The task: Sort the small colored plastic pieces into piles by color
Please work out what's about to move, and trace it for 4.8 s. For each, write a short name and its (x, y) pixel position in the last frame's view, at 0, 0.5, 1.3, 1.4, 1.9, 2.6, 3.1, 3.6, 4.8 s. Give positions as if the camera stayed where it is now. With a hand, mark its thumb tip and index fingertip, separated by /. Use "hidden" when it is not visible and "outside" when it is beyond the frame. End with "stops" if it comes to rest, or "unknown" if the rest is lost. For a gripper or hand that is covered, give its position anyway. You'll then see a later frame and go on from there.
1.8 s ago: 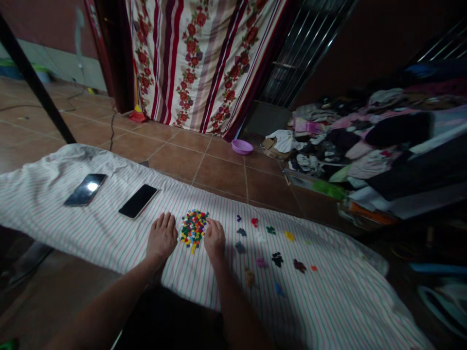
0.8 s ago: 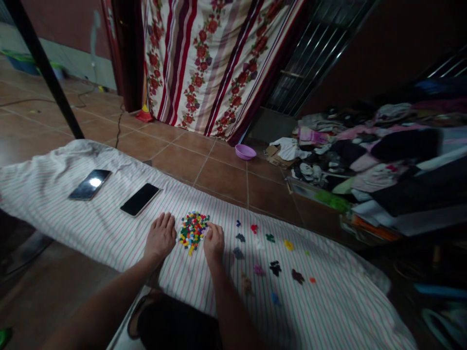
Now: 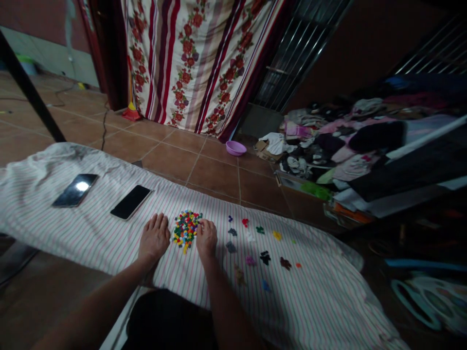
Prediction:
small black plastic piece: hidden (198, 226) (209, 228) (218, 234) (269, 263) (269, 261) hidden hidden hidden
right hand: (201, 226)/(198, 223) (200, 226)/(197, 223) (209, 228)/(206, 226) (218, 237)/(215, 234) (273, 268)/(267, 262) (273, 268)/(267, 259) (266, 267)/(260, 259) (208, 246)/(200, 238) (202, 231)/(199, 227)

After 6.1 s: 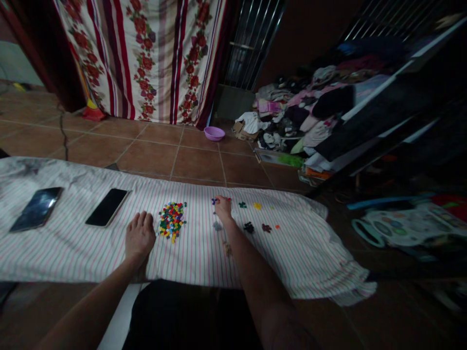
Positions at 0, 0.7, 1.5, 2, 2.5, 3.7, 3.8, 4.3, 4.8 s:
small orange plastic piece: hidden hidden hidden (175, 218) (175, 219) (279, 230) stops
right hand: (219, 202)/(214, 198) (215, 205)/(209, 199) (177, 223)/(173, 220) (178, 223)/(175, 220) (175, 222)/(176, 221) (283, 234)/(279, 231) (283, 234)/(277, 230) (268, 220)/(264, 215) (184, 224)/(178, 222)

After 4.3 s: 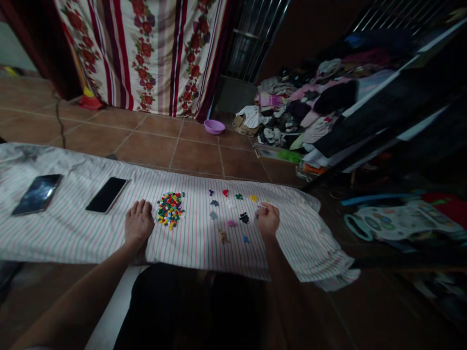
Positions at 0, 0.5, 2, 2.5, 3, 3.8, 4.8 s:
small orange plastic piece: hidden hidden (172, 212) (179, 210) (204, 212) (273, 228) (274, 223)
right hand: (263, 210)/(259, 206) (182, 212)/(177, 211) (173, 215)/(171, 212) (180, 208)/(179, 206) (207, 208)/(207, 208) (274, 229)/(273, 227) (209, 222)/(204, 217)

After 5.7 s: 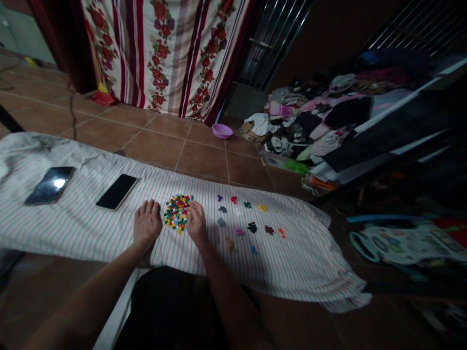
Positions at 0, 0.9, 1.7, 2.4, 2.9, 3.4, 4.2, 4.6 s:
small red plastic piece: hidden hidden (185, 209) (187, 210) (208, 201) (237, 200) hidden hidden
right hand: (190, 213)/(183, 210) (192, 207)/(187, 202) (190, 215)/(183, 210) (188, 212)/(185, 212) (207, 202)/(207, 199) (239, 200)/(238, 199) (234, 198)/(230, 195) (189, 226)/(182, 222)

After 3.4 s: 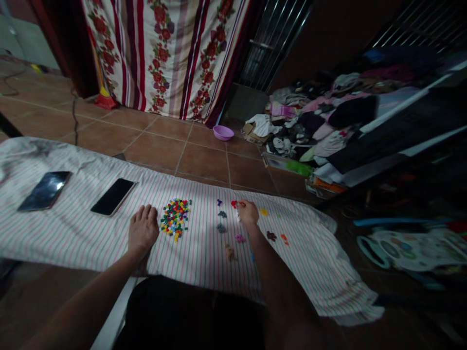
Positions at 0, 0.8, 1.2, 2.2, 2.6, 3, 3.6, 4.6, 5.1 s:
small orange plastic piece: hidden hidden hidden (183, 231) (187, 231) (193, 233) (252, 239) (287, 243) (284, 239)
right hand: (240, 205)/(238, 204) (234, 203)/(230, 199) (186, 232)/(180, 228) (183, 232)/(180, 232) (189, 234)/(184, 230) (193, 234)/(190, 233) (254, 242)/(252, 238) (289, 247)/(286, 241) (285, 247)/(278, 240)

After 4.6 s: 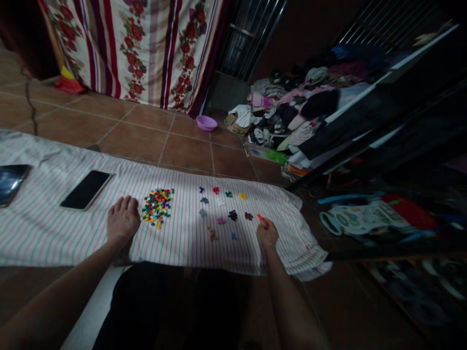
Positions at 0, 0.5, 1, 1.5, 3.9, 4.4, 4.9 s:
small lime green plastic piece: hidden hidden hidden hidden (238, 188) (266, 205) (258, 201)
right hand: (263, 223)/(261, 219) (260, 224)/(255, 219) (259, 223)/(255, 217) (236, 212)/(232, 208) (238, 187)/(236, 187) (269, 206)/(265, 203) (258, 203)/(256, 198)

